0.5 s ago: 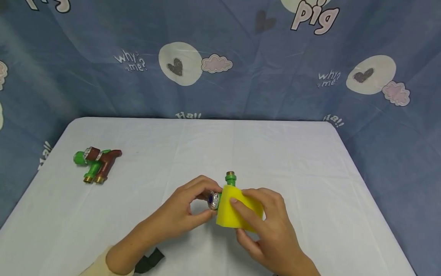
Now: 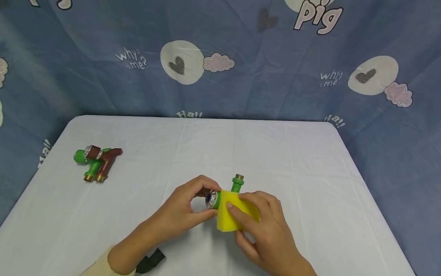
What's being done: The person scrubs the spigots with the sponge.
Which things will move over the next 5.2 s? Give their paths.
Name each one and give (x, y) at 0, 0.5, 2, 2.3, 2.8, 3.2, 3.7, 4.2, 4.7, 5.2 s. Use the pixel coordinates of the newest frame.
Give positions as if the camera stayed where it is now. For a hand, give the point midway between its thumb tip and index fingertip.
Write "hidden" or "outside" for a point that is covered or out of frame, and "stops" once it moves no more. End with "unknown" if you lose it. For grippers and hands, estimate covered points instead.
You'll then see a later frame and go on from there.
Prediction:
yellow sponge: (237, 212) (242, 211) (236, 220) (240, 214) (254, 207) (241, 214) (256, 204) (232, 211) (246, 204) (245, 204)
green spigot: (218, 199) (222, 200) (223, 200) (223, 203) (228, 204) (224, 204) (225, 206) (240, 187) (220, 201) (219, 206)
right hand: (227, 216) (233, 216) (231, 221) (235, 214) (248, 208) (234, 216) (247, 204) (224, 214) (238, 205) (235, 207)

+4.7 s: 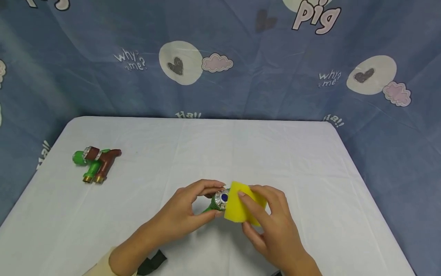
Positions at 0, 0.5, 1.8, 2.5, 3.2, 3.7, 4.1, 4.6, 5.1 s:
yellow sponge: (245, 204) (243, 204) (274, 204) (285, 207) (278, 209) stops
green spigot: (218, 202) (217, 207) (243, 172) (259, 160) (256, 161) stops
left hand: (216, 199) (218, 200) (229, 171) (246, 162) (223, 159) (100, 142) (83, 154) (94, 149) (101, 150)
right hand: (236, 205) (234, 208) (265, 203) (275, 205) (269, 209) stops

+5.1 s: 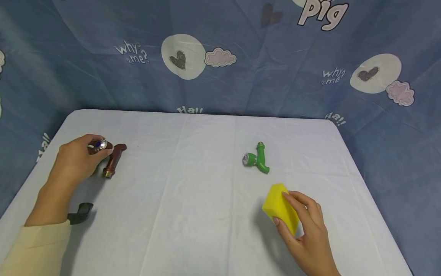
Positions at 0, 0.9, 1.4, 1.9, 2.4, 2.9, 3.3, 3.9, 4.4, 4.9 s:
yellow sponge: (281, 209) (240, 209) (224, 219) (243, 205) (242, 210) (243, 206) (259, 201) (235, 204) (250, 201) (248, 201)
brown spigot: (113, 154) (199, 186) (212, 193) (217, 206) (218, 203) (216, 208) (214, 204) (208, 197) (207, 191) (211, 193)
left hand: (102, 145) (179, 182) (195, 195) (197, 200) (203, 199) (206, 202) (204, 199) (207, 195) (202, 190) (206, 192)
right hand: (272, 206) (234, 210) (213, 222) (234, 207) (232, 212) (232, 208) (247, 203) (224, 206) (239, 203) (237, 203)

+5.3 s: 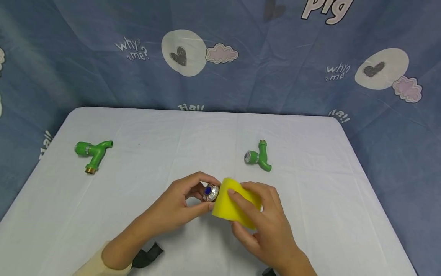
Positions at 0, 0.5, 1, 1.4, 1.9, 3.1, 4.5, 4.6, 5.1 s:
yellow sponge: (236, 202) (241, 202) (251, 204) (249, 208) (246, 201) (234, 199) (241, 202) (242, 201) (257, 200)
left hand: (211, 194) (212, 194) (208, 189) (205, 186) (206, 186) (211, 192) (214, 200) (213, 201) (211, 193)
right hand: (226, 205) (230, 205) (241, 208) (238, 211) (235, 203) (224, 201) (230, 205) (230, 204) (246, 203)

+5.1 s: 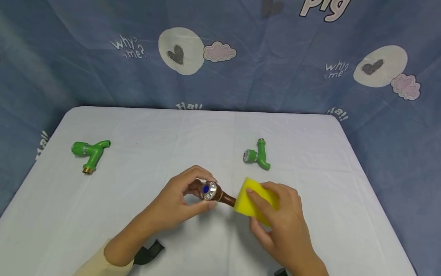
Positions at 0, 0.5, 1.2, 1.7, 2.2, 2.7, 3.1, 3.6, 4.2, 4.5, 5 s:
yellow sponge: (256, 200) (236, 215) (228, 221) (259, 199) (245, 212) (266, 201) (234, 220) (255, 210) (237, 212) (255, 203) (244, 209)
brown spigot: (214, 193) (216, 188) (222, 191) (219, 201) (217, 202) (219, 203) (218, 195) (220, 200) (219, 196) (223, 195) (224, 193)
right hand: (244, 203) (226, 216) (217, 224) (247, 201) (235, 216) (253, 206) (226, 223) (245, 213) (228, 214) (244, 205) (234, 212)

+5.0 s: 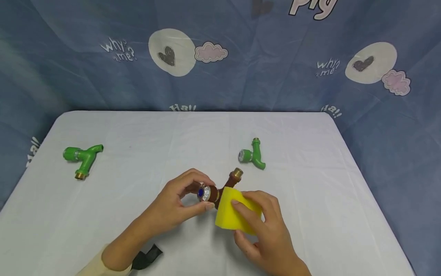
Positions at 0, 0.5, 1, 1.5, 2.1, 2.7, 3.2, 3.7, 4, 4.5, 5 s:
yellow sponge: (238, 210) (236, 210) (237, 212) (237, 211) (237, 205) (253, 198) (238, 210) (250, 206) (232, 212) (246, 205) (243, 201)
brown spigot: (217, 194) (213, 202) (211, 207) (212, 206) (211, 205) (216, 204) (214, 202) (213, 194) (213, 193) (213, 186) (215, 191)
left hand: (207, 195) (203, 206) (207, 210) (210, 209) (210, 207) (210, 204) (211, 199) (206, 185) (208, 184) (203, 183) (201, 183)
right hand: (228, 214) (224, 215) (223, 218) (224, 215) (226, 209) (240, 203) (225, 215) (239, 210) (223, 215) (234, 208) (234, 203)

